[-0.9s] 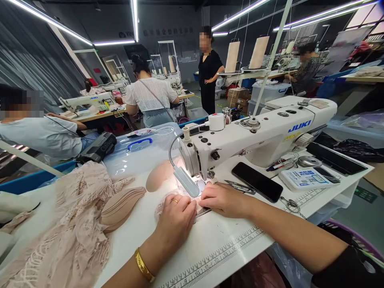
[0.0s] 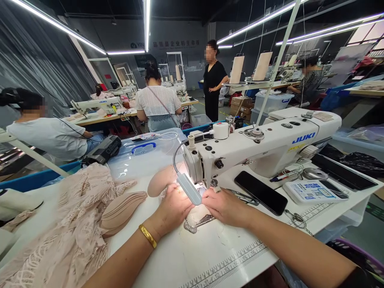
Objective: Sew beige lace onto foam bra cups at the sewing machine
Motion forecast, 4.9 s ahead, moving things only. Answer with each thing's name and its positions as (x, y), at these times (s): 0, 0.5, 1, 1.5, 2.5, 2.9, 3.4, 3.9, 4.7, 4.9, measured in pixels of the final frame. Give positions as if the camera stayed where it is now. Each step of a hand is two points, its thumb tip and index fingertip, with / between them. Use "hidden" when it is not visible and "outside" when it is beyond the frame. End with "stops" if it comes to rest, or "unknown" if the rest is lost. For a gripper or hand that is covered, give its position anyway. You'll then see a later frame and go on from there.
foam bra cup with beige lace: (191, 200) (192, 203) (185, 211) (168, 245) (193, 268) (198, 263) (202, 279) (194, 266) (198, 257) (193, 246)
left hand: (193, 202)/(198, 205) (188, 198)/(191, 204) (182, 215)/(190, 212) (160, 271)/(176, 264) (181, 254)/(185, 233) (192, 265)/(193, 234) (193, 267)/(194, 233) (178, 241)/(182, 234) (186, 234)/(188, 227) (179, 223)/(180, 224)
right hand: (210, 203)/(204, 208) (211, 203)/(207, 208) (196, 216)/(195, 206) (188, 254)/(188, 224) (201, 267)/(202, 217) (208, 243)/(210, 221) (213, 234)/(210, 217) (210, 265)/(207, 220) (211, 260)/(209, 218) (206, 280)/(206, 221)

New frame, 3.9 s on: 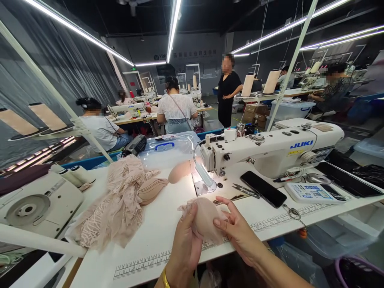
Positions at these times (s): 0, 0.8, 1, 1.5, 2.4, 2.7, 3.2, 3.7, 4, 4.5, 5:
foam bra cup with beige lace: (205, 219) (208, 216) (204, 209) (216, 228) (219, 205) (219, 205) (216, 202) (212, 197) (211, 196) (210, 190) (208, 190)
left hand: (196, 202)/(197, 201) (201, 198)/(201, 198) (196, 192)/(196, 195) (202, 241)/(211, 245) (210, 216)/(216, 215) (210, 216)/(216, 217) (206, 209)/(210, 213) (197, 203)/(201, 203) (196, 203)/(202, 203) (204, 195)/(208, 194) (199, 196)/(205, 199)
right hand: (216, 216)/(215, 198) (217, 215)/(217, 197) (213, 226)/(214, 199) (216, 203)/(215, 209) (220, 188)/(215, 192) (221, 188)/(215, 192) (222, 188)/(215, 191) (222, 192)/(224, 200) (223, 192)/(226, 199) (224, 184)/(221, 189) (222, 186)/(216, 187)

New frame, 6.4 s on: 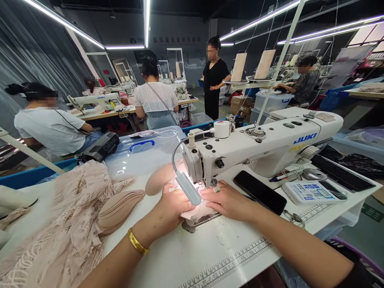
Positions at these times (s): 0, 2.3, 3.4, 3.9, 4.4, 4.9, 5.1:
foam bra cup with beige lace: (195, 204) (195, 206) (189, 198) (184, 187) (163, 176) (165, 197) (160, 204)
left hand: (182, 210)/(188, 215) (186, 209)/(194, 210) (194, 213)/(196, 218) (193, 200)/(196, 203) (156, 161)/(157, 163) (194, 206)/(198, 210) (194, 202)/(200, 205)
right hand: (207, 202)/(204, 204) (210, 196)/(207, 197) (209, 205)/(215, 213) (207, 197)/(205, 201) stops

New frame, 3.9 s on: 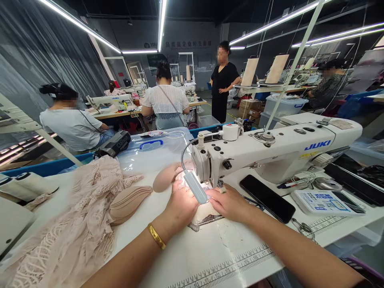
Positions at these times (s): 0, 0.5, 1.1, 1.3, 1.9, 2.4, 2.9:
foam bra cup with beige lace: (191, 186) (171, 173) (173, 193) (168, 199) (149, 260) outside (106, 260)
left hand: (198, 198)/(201, 203) (165, 159)/(166, 161) (199, 205)/(203, 209) (199, 201)/(205, 204) unknown
right hand: (212, 197)/(209, 201) (212, 197)/(209, 201) (212, 197)/(209, 198) (213, 197)/(209, 199) (211, 200)/(210, 206) (186, 237)/(177, 238) (206, 238)/(199, 240)

